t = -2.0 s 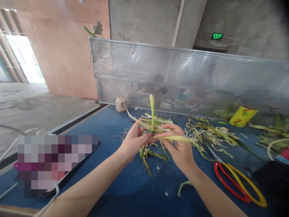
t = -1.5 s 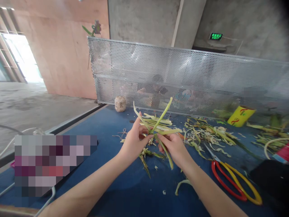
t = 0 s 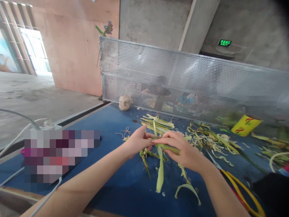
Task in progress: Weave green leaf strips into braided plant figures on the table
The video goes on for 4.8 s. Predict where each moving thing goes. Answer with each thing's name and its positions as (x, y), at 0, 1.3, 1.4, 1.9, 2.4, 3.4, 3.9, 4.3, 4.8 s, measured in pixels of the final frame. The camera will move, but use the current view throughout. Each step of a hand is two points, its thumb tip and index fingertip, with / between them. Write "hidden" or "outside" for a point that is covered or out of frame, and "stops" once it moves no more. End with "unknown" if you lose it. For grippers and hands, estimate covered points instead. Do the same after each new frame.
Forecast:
partly woven green leaf braid: (158, 144) (154, 136) (153, 135) (157, 136) (161, 139) (160, 147) (162, 149) (160, 152) (161, 153)
left hand: (158, 142)/(147, 124) (155, 134)/(141, 121) (154, 132)/(139, 120) (160, 143)/(154, 123) (161, 138)/(148, 118) (163, 142)/(156, 132) (164, 145)/(157, 129) (164, 145)/(158, 137) (165, 147)/(157, 139)
right hand: (167, 148)/(153, 144) (173, 128)/(176, 130) (174, 128)/(175, 127) (161, 140)/(158, 138) (164, 135)/(167, 127) (167, 143)/(158, 145) (173, 137)/(168, 133) (163, 147)/(153, 136) (166, 146)/(170, 141)

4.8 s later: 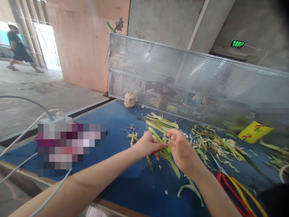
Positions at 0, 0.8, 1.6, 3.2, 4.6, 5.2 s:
partly woven green leaf braid: (166, 151) (167, 145) (165, 149) (159, 136) (163, 132) (157, 125)
left hand: (170, 145)/(162, 137) (169, 140)/(162, 126) (166, 142)/(162, 128) unknown
right hand: (172, 144)/(178, 139) (182, 130)/(176, 123) (169, 141)/(167, 144) (162, 149)/(155, 143) (163, 141)/(166, 149) (165, 147)/(167, 154)

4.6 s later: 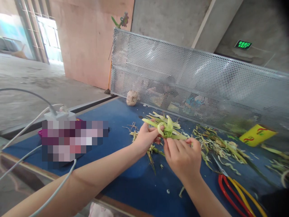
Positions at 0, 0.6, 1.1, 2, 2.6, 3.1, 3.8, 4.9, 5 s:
partly woven green leaf braid: (166, 131) (160, 124) (167, 135) (171, 138) (172, 136) (176, 136) (177, 132) (168, 135) (168, 136)
left hand: (164, 127)/(158, 121) (154, 121)/(149, 116) (166, 128)/(162, 119) (174, 139)/(163, 123) (171, 144)/(152, 115) (174, 154)/(159, 125) (166, 123)/(146, 105) (173, 140)/(158, 113) (173, 141)/(156, 113)
right hand: (166, 140)/(169, 148) (167, 146)/(169, 153) (178, 133)/(178, 145) (177, 131)/(173, 133) (168, 139)/(167, 134) (172, 136)/(171, 135) (175, 131)/(172, 137) (169, 138)/(168, 129) (169, 138)/(168, 128)

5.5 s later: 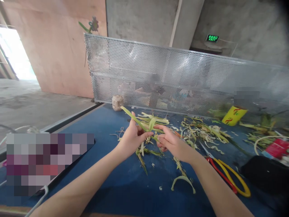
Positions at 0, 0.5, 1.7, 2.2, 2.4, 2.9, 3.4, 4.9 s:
partly woven green leaf braid: (151, 132) (155, 135) (155, 137) (159, 134) (158, 134) (157, 136) (155, 135) (153, 135)
left hand: (153, 133)/(136, 113) (156, 135)/(152, 121) (152, 140)/(136, 115) (159, 151)/(149, 130) (161, 152)/(154, 135) (153, 132)/(138, 118) (148, 126)/(131, 116) (156, 139)/(144, 114)
right hand: (157, 137)/(153, 129) (158, 131)/(153, 132) (149, 140)/(148, 139) (154, 135)/(154, 135) (154, 135)/(154, 137) (153, 135)/(154, 143) (154, 133)/(153, 142) (153, 136)/(153, 126)

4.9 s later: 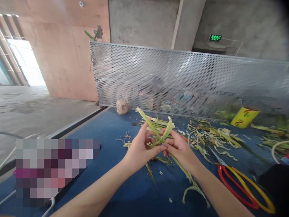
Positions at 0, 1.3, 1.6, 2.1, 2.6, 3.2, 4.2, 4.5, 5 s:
partly woven green leaf braid: (161, 141) (157, 142) (157, 140) (162, 144) (162, 147) (155, 140) (158, 139) (159, 143) (156, 143)
left hand: (165, 146)/(151, 119) (161, 141)/(148, 116) (160, 137)/(149, 120) (167, 143)/(158, 125) (166, 150)/(160, 132) (154, 135)/(153, 132) (159, 142)/(147, 119) (160, 145)/(151, 121) (155, 144)/(147, 122)
right hand: (161, 142)/(160, 131) (161, 149)/(158, 127) (161, 147)/(155, 131) (164, 142)/(161, 143) (164, 139)/(162, 145) (160, 161)/(152, 158) (163, 140)/(164, 141) (161, 143)/(162, 149) (164, 148)/(161, 149)

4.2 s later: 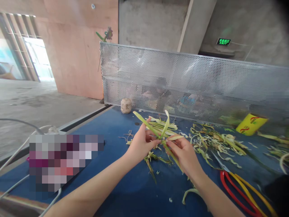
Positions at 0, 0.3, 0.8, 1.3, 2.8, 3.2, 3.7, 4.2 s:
partly woven green leaf braid: (162, 139) (162, 142) (159, 142) (164, 146) (165, 143) (166, 145) (160, 142) (161, 147)
left hand: (162, 141)/(151, 119) (163, 145)/(155, 121) (157, 143)/(151, 121) (165, 152)/(159, 121) (163, 151)/(153, 123) (165, 150)/(154, 128) (160, 145)/(152, 130) (166, 150)/(163, 139)
right hand: (166, 140)/(167, 142) (164, 142)/(165, 149) (167, 148)/(163, 149) (172, 142)/(169, 144) (176, 130)/(177, 130) (180, 131)/(180, 130) (169, 152)/(156, 148) (164, 156)/(154, 140)

